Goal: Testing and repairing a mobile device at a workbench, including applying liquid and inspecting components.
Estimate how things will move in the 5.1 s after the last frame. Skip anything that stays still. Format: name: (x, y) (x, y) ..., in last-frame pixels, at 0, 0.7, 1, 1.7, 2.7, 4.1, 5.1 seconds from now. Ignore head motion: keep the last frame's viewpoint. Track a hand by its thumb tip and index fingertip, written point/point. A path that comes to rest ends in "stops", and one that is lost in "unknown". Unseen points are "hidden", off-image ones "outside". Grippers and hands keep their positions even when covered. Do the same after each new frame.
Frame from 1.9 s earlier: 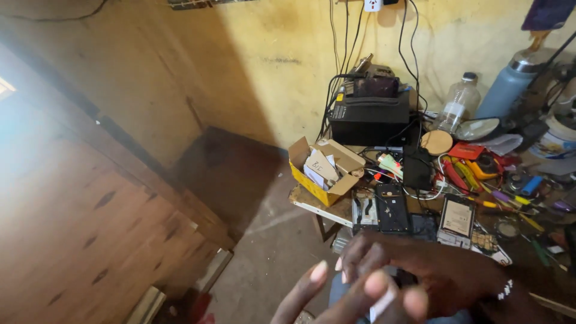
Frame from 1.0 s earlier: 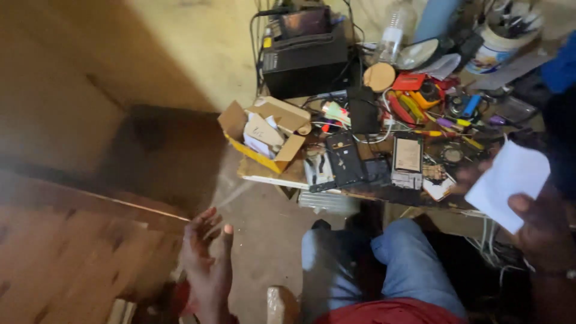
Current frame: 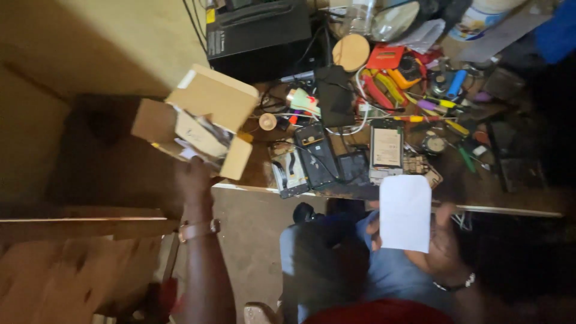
yellow cardboard box: (198, 128) (232, 282) outside outside stops
small white envelope: (405, 213) (390, 268) (364, 304) outside outside outside outside
bunch of small envelopes and packets: (202, 135) (229, 288) outside outside outside outside outside
right hand: (451, 208)/(380, 195) (430, 259)/(356, 260) (395, 287)/(332, 297) outside/(321, 317) outside outside outside

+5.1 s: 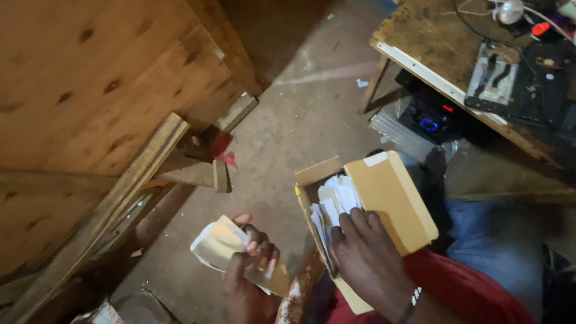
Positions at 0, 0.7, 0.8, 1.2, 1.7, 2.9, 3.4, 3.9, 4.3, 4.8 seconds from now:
bunch of small envelopes and packets: (232, 252) (293, 247) (304, 250) (251, 248) (251, 240) (303, 238) (252, 245) (276, 238) (303, 248) (276, 253)
left hand: (255, 252)/(244, 220) (301, 239)/(330, 222) (298, 271)/(342, 231) (269, 260)/(281, 234) (274, 243)/(279, 229) (345, 262)/(319, 213) (263, 251)/(261, 203) (291, 251)/(283, 211) (329, 258)/(320, 215) (264, 257)/(291, 220)
right hand: (334, 249)/(339, 237) (359, 265)/(356, 265) (345, 275)/(338, 269) (359, 222)/(353, 212) (341, 239)/(349, 238) (330, 279)/(323, 260) (335, 250)/(351, 238) (376, 237)/(381, 245) (374, 259)/(369, 237) (360, 244)/(368, 238)

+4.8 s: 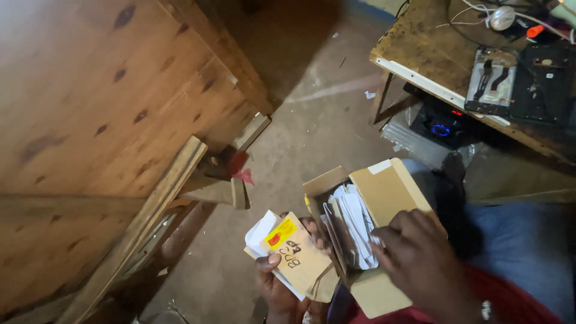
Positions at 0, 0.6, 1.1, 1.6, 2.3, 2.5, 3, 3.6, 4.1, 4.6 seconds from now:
bunch of small envelopes and packets: (290, 255) (278, 254) (299, 244) (275, 251) (268, 253) (264, 254) (264, 255) (295, 240) (282, 245) (296, 243)
small white envelope with open flap: hidden hidden hidden hidden hidden hidden hidden (368, 265) (382, 238) (366, 221)
left hand: (278, 257)/(303, 224) (272, 260)/(278, 221) (335, 245)/(319, 218) (283, 253)/(277, 221) (278, 251)/(267, 219) (273, 253)/(263, 221) (273, 253)/(264, 222) (327, 242)/(318, 213) (305, 231)/(306, 223) (324, 235)/(311, 221)
right hand: (370, 246)/(378, 239) (378, 245)/(383, 245) (373, 250)/(372, 237) (364, 271)/(359, 257) (346, 248)/(359, 243) (331, 252)/(352, 243) (345, 243)/(355, 240) (371, 241)/(359, 243) (394, 258)/(386, 261) (376, 246)/(361, 224)

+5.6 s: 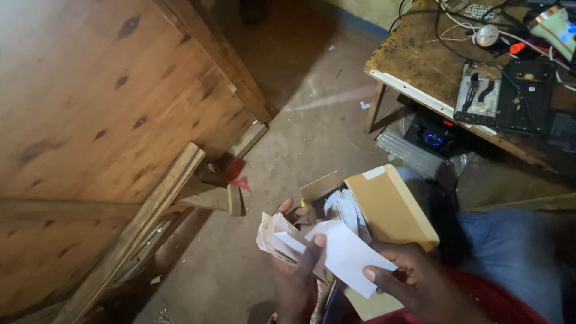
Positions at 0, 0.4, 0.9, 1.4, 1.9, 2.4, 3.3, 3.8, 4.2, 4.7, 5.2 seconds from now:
bunch of small envelopes and packets: (284, 241) (283, 250) (305, 249) (293, 278) (309, 281) (345, 235) (316, 219) stops
small white envelope with open flap: (353, 258) (346, 252) (346, 264) (409, 276) (399, 287) (427, 284) (455, 241) (463, 237) (557, 252) (562, 278) outside
orange L-shaped flex cable: hidden hidden hidden hidden hidden hidden hidden hidden (400, 250) (416, 242) (428, 205)
left hand: (320, 236)/(291, 206) (329, 246)/(301, 224) (338, 264)/(329, 224) (322, 276)/(321, 255) (350, 298)/(325, 239) (372, 244)/(338, 205) (340, 219)/(388, 204) (363, 227)/(394, 213) (372, 235)/(420, 216) (400, 228)/(431, 205) (413, 190)/(430, 172)
right hand: (365, 271)/(346, 257) (342, 275)/(355, 217) (364, 262)/(348, 232) (413, 309)/(397, 244) (414, 323)/(392, 257) (452, 321)/(427, 251) (507, 265)/(499, 230) (488, 263)/(481, 227) (555, 286)/(528, 214) outside/(525, 238) outside

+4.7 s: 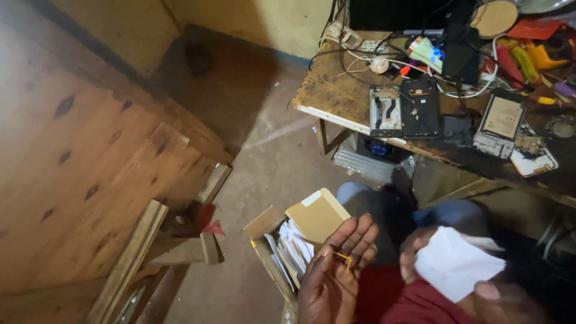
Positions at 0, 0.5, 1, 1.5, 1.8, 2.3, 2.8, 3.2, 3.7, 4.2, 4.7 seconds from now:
small white envelope with open flap: (457, 263) outside outside (575, 166) stops
orange L-shaped flex cable: (345, 258) (357, 220) (360, 194) (355, 198) (362, 193) (371, 188) (373, 182) (370, 180) (385, 192) (402, 214) (413, 216)
thin orange flex cable: hidden hidden hidden hidden hidden hidden hidden (399, 130) (408, 210) (408, 221) (420, 219)
left hand: (327, 250)/(352, 222) (340, 211)/(355, 190) (346, 181)/(354, 175) (343, 183)/(351, 178) (350, 179)/(361, 174) (356, 171)/(369, 167) (357, 166)/(371, 162) (355, 167)/(366, 161) (367, 186)/(372, 160) (368, 208)/(380, 176) (405, 218)/(408, 222)
right hand: (476, 280)/(422, 235) (556, 171)/outside (529, 170)/(545, 166) (407, 126)/(398, 117) (401, 131)/(391, 122) (399, 132)/(397, 128) (398, 134)/(397, 129) (404, 127)/(403, 129) (417, 200)/(418, 202) (422, 215)/(420, 215) (434, 216)/(436, 215)

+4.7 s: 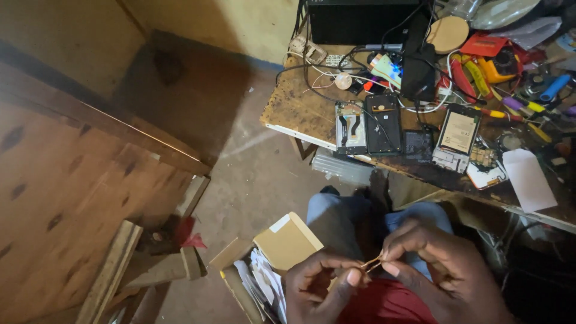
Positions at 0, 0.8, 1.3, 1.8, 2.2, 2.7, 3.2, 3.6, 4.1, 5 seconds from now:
orange L-shaped flex cable: (367, 264) (374, 263) (374, 262) (372, 263) (374, 267) (374, 268) (375, 268) (366, 249) (365, 247) (367, 253)
thin orange flex cable: (374, 266) (381, 261) (382, 259) (379, 264) (382, 265) (380, 266) (381, 267) (376, 252) stops
left hand: (359, 269)/(363, 269) (363, 274)/(371, 268) (363, 272)/(372, 269) (366, 270)/(370, 272) (366, 275)/(370, 274) (369, 277)/(373, 275) (384, 278)/(374, 263) (358, 258)/(354, 263) (354, 256)/(352, 259) (357, 260)/(355, 264)
right hand: (387, 263)/(389, 263) (391, 262)/(394, 263) (390, 261)/(393, 262) (388, 266)/(387, 251) (397, 265)/(378, 262) (395, 265)/(382, 262) (395, 264)/(382, 263) (399, 254)/(375, 253) (392, 260)/(377, 252) (386, 260)/(387, 264)

